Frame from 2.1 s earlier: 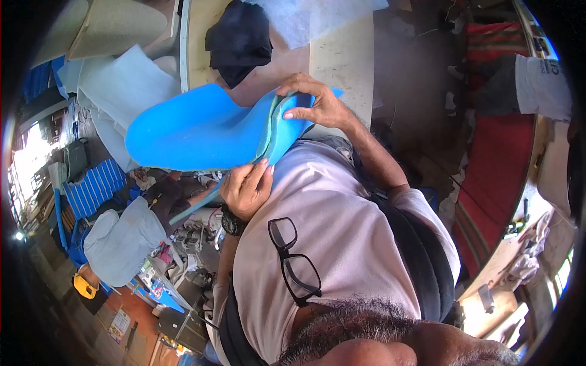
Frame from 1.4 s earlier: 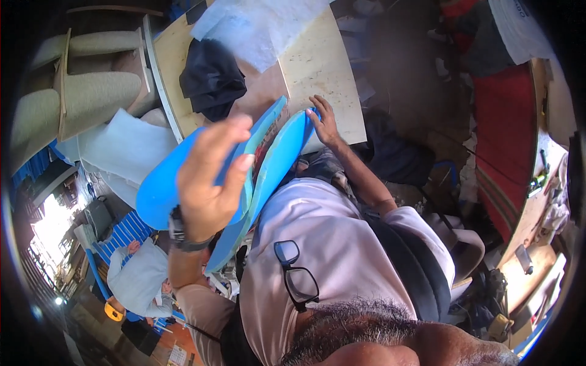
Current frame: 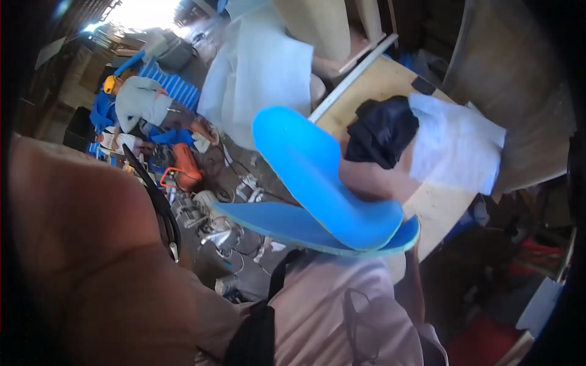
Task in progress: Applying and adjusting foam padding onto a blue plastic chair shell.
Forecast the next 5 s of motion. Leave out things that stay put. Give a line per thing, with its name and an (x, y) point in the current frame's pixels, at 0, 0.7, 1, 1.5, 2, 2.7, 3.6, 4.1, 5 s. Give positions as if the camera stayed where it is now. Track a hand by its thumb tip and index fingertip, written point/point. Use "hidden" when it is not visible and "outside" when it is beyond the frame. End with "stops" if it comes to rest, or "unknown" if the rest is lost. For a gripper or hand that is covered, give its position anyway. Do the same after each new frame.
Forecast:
blue foam-padded chair shell: (325, 197) (328, 187) (353, 190) (350, 190) (355, 188) (355, 197) (312, 187) (321, 197) (314, 201)
left hand: (333, 160)/(335, 88) (378, 251)/(397, 245) (376, 239)/(392, 227) (376, 251)/(394, 232) (369, 249)/(374, 239) (317, 260)/(316, 243) (368, 228)/(376, 211) (395, 212)/(397, 206) (390, 218)/(392, 211)
right hand: (409, 224)/(414, 214) (402, 228)/(398, 222) (398, 224)/(407, 217) (389, 206)/(395, 201) (393, 219)/(397, 202) (401, 242)/(404, 232) (391, 215)/(394, 211) (388, 210)/(390, 210) (387, 212)/(389, 209)

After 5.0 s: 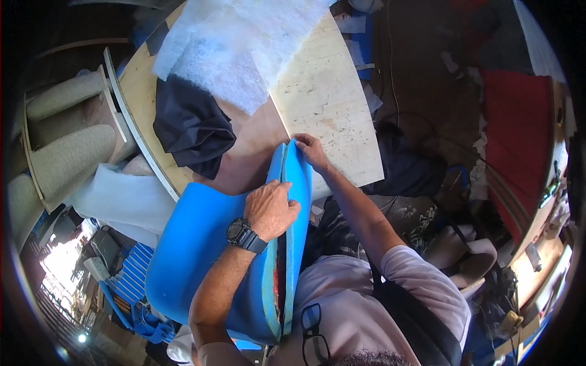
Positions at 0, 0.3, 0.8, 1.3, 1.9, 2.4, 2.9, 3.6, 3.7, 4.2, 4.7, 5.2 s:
blue foam-padded chair shell: (243, 265) (243, 266) (245, 265) (250, 265) (251, 263) (246, 265) (233, 291) (222, 283) (219, 287) (228, 264) (218, 259) (184, 272)
left hand: (290, 203)/(284, 185) (289, 200)/(284, 181) (288, 198)/(281, 183) (293, 200)/(286, 198) (293, 198)/(284, 199) (283, 187)/(279, 170) (270, 349)/(252, 335) (218, 291)/(212, 292) (210, 291)/(204, 293) (210, 292)/(205, 295) (205, 240)/(196, 233) (183, 228)/(179, 221)
right hand: (295, 144)/(294, 137) (298, 143)/(298, 136) (294, 145)/(295, 139) (282, 143)/(288, 146) (285, 132)/(293, 145) (293, 147)/(287, 139) (319, 260)/(290, 238) (314, 266)/(308, 272) (317, 272)/(316, 284) (237, 272)/(226, 260) (228, 283)/(216, 273) (189, 293)/(167, 291)

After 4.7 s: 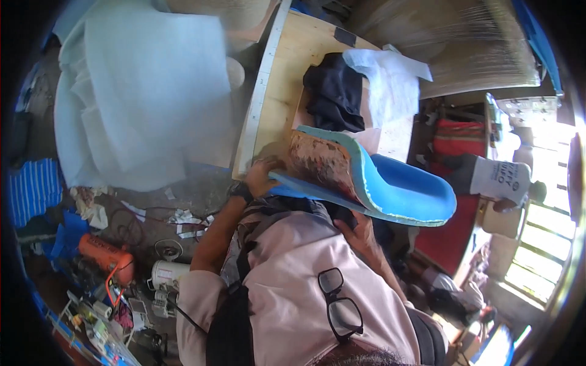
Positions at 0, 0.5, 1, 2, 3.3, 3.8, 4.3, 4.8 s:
blue foam-padded chair shell: (366, 183) (363, 168) (361, 170) (368, 198) (361, 192) (360, 196) (356, 199) (357, 203)
left hand: (279, 181)/(284, 166) (304, 146)/(307, 138) (280, 125)/(285, 125) (296, 155)/(296, 151) (291, 157)/(279, 141) (285, 152)/(286, 148) (291, 154)/(289, 149) (294, 151)/(288, 146)
right hand: (336, 223)/(342, 201) (341, 199)/(370, 167) (338, 193)/(376, 160) (318, 224)/(335, 211) (317, 144)/(317, 142) (303, 149)/(304, 145) (304, 142)/(308, 148) (298, 148)/(298, 150)

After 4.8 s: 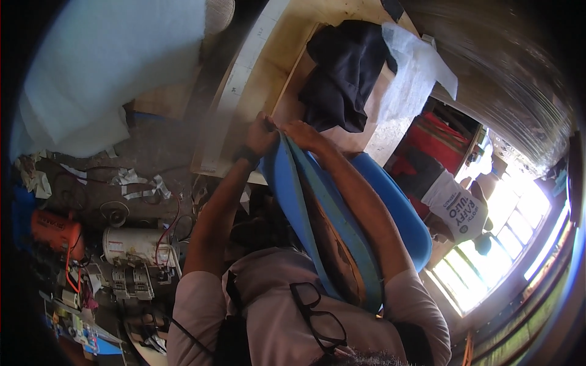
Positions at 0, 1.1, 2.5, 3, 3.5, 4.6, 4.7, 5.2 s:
blue foam-padded chair shell: (339, 220) (341, 217) (341, 207) (341, 209) (338, 213) (348, 219) stops
left hand: (275, 130)/(269, 122) (277, 128)/(275, 119) (294, 165)/(290, 148) (295, 165)/(291, 149) (306, 174)/(299, 154) (314, 205)/(304, 177) (317, 203)/(305, 175) (322, 202)/(310, 175)
right hand: (282, 130)/(280, 130) (276, 136)/(288, 135) (280, 135)/(299, 141) (292, 129)/(307, 145) (283, 144)/(303, 147) (302, 150)/(316, 160) (299, 147)/(310, 161) (301, 153)/(310, 164)

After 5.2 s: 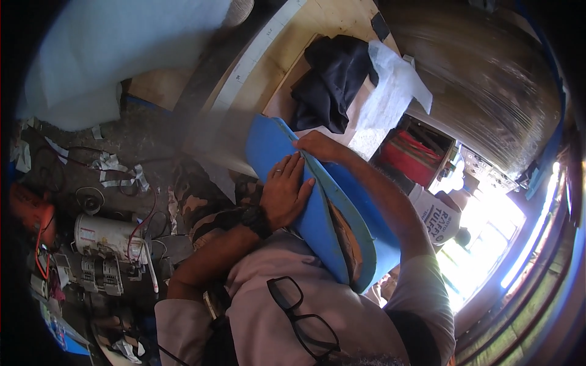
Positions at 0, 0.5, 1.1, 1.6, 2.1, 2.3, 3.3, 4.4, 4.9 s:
blue foam-padded chair shell: (334, 201) (330, 200) (326, 209) (316, 215) (339, 220) (340, 220) (339, 215) (337, 214) (336, 210)
left hand: (310, 181)/(299, 158) (310, 182)/(299, 158) (305, 183)/(298, 160) (294, 178)/(290, 156) (295, 205)/(297, 176) (297, 198)/(318, 191) (289, 176)/(289, 176) (306, 198)/(310, 181) (308, 197)/(311, 181)
right hand: (291, 141)/(297, 154) (289, 133)/(297, 142) (278, 123)/(282, 118) (254, 111)/(255, 109) (310, 158)/(323, 172) (310, 157)/(321, 171) (310, 159)/(311, 168) (297, 166)/(311, 170) (296, 152)/(306, 158)

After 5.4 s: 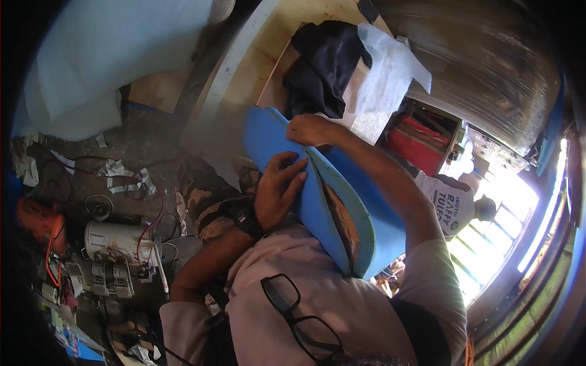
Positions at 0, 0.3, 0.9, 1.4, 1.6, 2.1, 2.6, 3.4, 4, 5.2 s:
blue foam-padded chair shell: (334, 192) (336, 192) (344, 202) (345, 202) (345, 205) (361, 220) (367, 220) (381, 257) (380, 256) (382, 240)
left hand: (302, 177)/(305, 160) (301, 175)/(304, 158) (301, 191)/(318, 177) (307, 185)/(310, 177) (288, 174)/(296, 149) (299, 207)/(348, 180) (313, 231)/(349, 215) (331, 256)/(359, 261) (335, 254)/(350, 261) (334, 250)/(343, 255)
right hand: (280, 135)/(296, 138) (288, 139)/(300, 143) (317, 147)/(332, 164) (312, 145)/(331, 165) (333, 140)/(341, 159) (379, 276)/(382, 272) (369, 249)/(369, 235) (331, 263)/(357, 265) (338, 263)/(351, 266) (336, 262)/(343, 261)

